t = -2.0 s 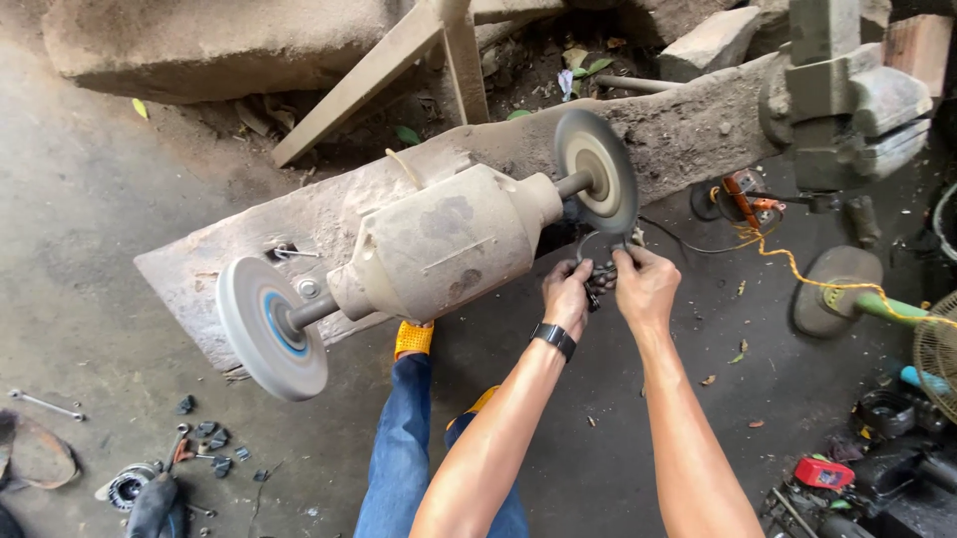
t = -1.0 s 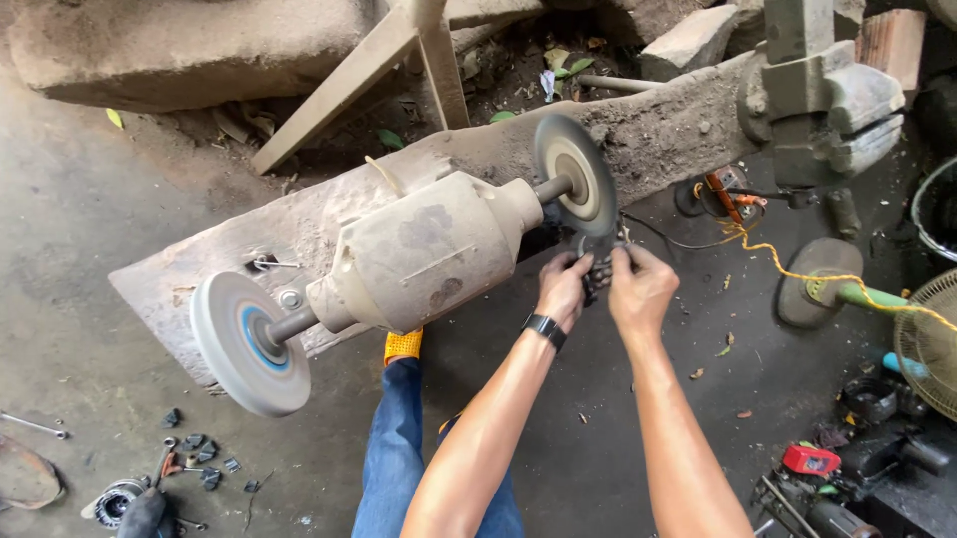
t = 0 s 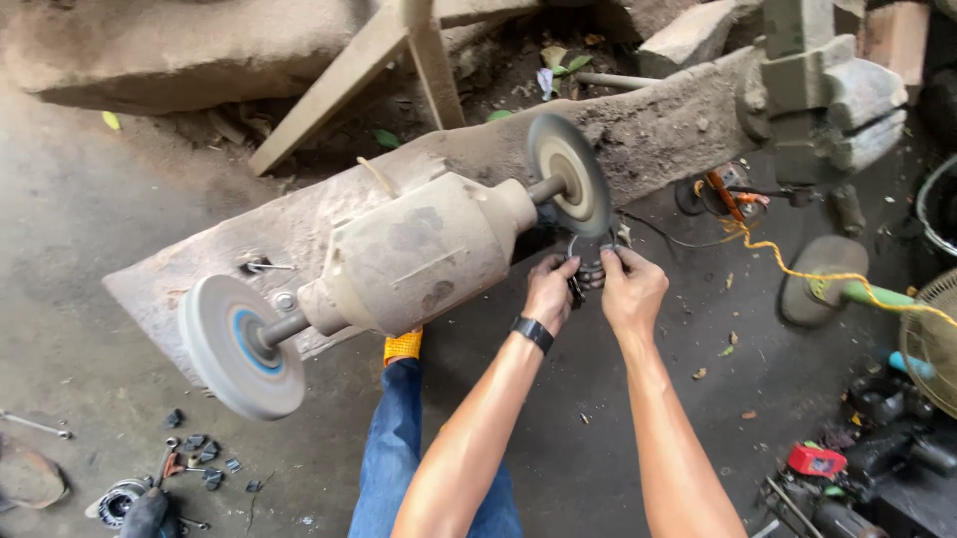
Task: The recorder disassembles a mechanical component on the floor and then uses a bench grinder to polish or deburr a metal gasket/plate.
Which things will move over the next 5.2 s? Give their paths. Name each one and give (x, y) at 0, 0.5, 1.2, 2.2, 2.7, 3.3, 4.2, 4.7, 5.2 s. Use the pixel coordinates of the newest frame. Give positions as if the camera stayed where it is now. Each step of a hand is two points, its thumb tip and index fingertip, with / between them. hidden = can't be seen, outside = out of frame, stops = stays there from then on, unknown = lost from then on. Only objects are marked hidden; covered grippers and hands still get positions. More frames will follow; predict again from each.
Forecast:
thin plain metal ring: (592, 254) (577, 321) (593, 251) (582, 257) (593, 270) (568, 266) (565, 269) (603, 251) (590, 332)
left hand: (576, 254)/(580, 258) (539, 305)/(557, 320) (579, 260)/(581, 259) (569, 267)/(572, 265) (574, 274)/(574, 273) (555, 281)/(556, 281) (546, 284)/(547, 281) (586, 260)/(587, 263) (539, 362)/(558, 313)
right hand: (609, 249)/(607, 245) (610, 329)/(596, 311) (613, 249)/(611, 247) (598, 250)/(595, 252) (606, 288)/(604, 280) (593, 261)/(592, 262) (591, 267)/(588, 267) (618, 265)/(614, 258) (606, 339)/(606, 335)

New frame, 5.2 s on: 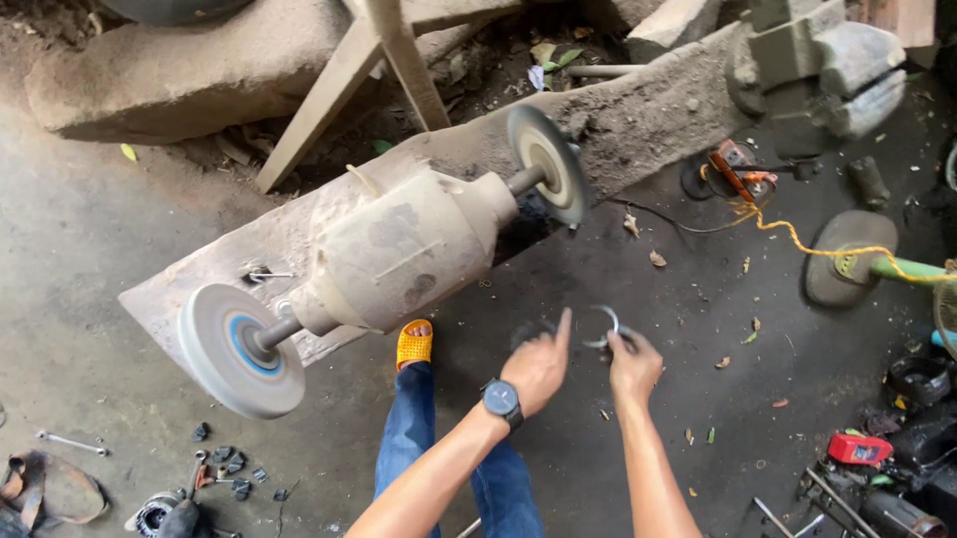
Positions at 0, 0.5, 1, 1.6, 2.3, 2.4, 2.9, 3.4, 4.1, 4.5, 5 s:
thin plain metal ring: (594, 326) (559, 336) hidden hidden hidden hidden hidden hidden hidden hidden hidden
three-eared metal flange plate: hidden (572, 317) (609, 314) (589, 275) (580, 261) (582, 286) (596, 245) (574, 303) (593, 246) (574, 260) (599, 238)
left hand: (541, 358)/(556, 308) (546, 320)/(551, 321) (537, 318)/(541, 297) (567, 280)/(568, 277) (563, 277)/(566, 277) (561, 292)/(560, 284) (591, 247)/(596, 249) (551, 305)/(553, 305) (584, 257)/(589, 255) (564, 280)/(568, 279) (585, 251)/(590, 245)
right hand: (611, 331)/(611, 328) (603, 333)/(588, 323) (640, 332)/(643, 317) (596, 298)/(589, 296) (603, 267)/(605, 263) (605, 287)/(601, 282) (608, 242)/(613, 237) (595, 306)/(591, 301) (602, 255)/(606, 255) (596, 265)/(596, 264) (611, 249)/(607, 248)

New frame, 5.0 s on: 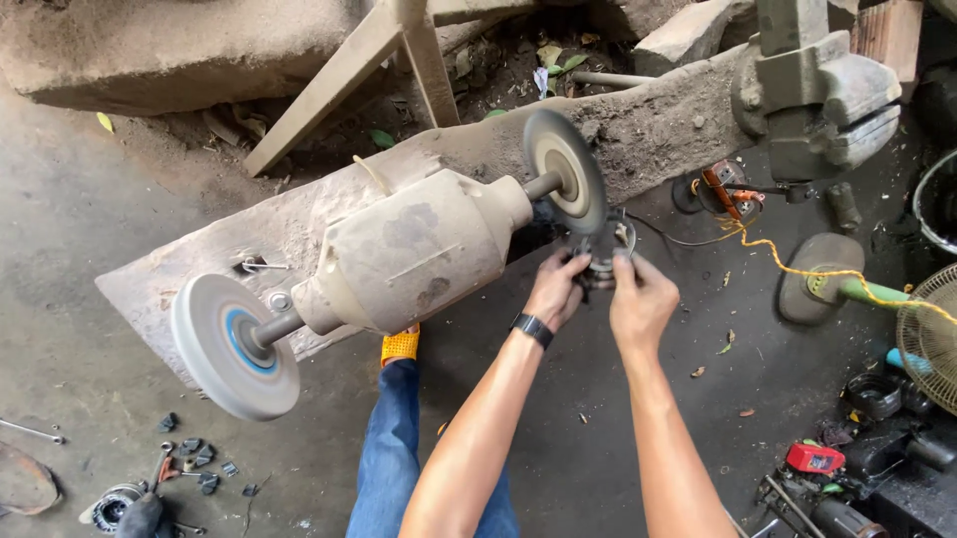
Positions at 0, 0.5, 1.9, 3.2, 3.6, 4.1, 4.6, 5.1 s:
three-eared metal flange plate: (603, 245) (585, 256) (595, 270) (596, 246) (584, 295) (597, 249) (588, 285) (580, 261)
left hand: (586, 257)/(590, 251) (572, 273)/(571, 267) (570, 278)/(573, 274) (580, 247)/(587, 248) (556, 291)/(554, 281) (580, 250)/(583, 244) (565, 289)/(565, 282) (565, 274)/(572, 269)
right hand: (618, 258)/(613, 256) (602, 258)/(607, 255) (603, 293)/(601, 286) (608, 248)/(608, 243) (606, 290)/(604, 281) (608, 250)/(606, 240) (611, 288)/(603, 281) (595, 256)/(599, 258)

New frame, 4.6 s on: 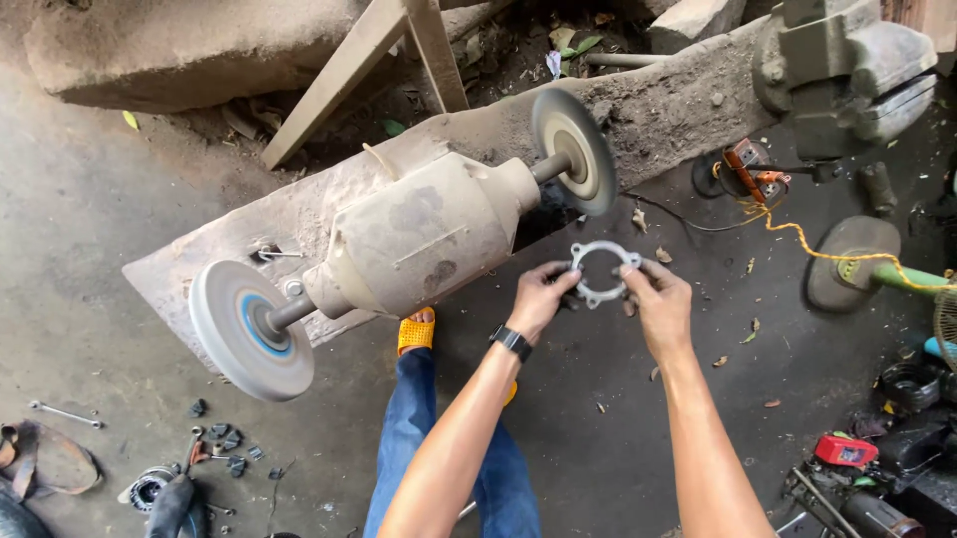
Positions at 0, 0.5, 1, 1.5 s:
three-eared metal flange plate: (601, 271) (593, 247) (603, 263) (594, 236)
left hand: (578, 275)/(577, 268) (578, 260)/(585, 255) (586, 268)/(589, 270) (582, 247)/(585, 246)
right hand: (624, 273)/(616, 266) (608, 240)/(612, 242) (632, 261)/(622, 259) (611, 230)/(614, 231)

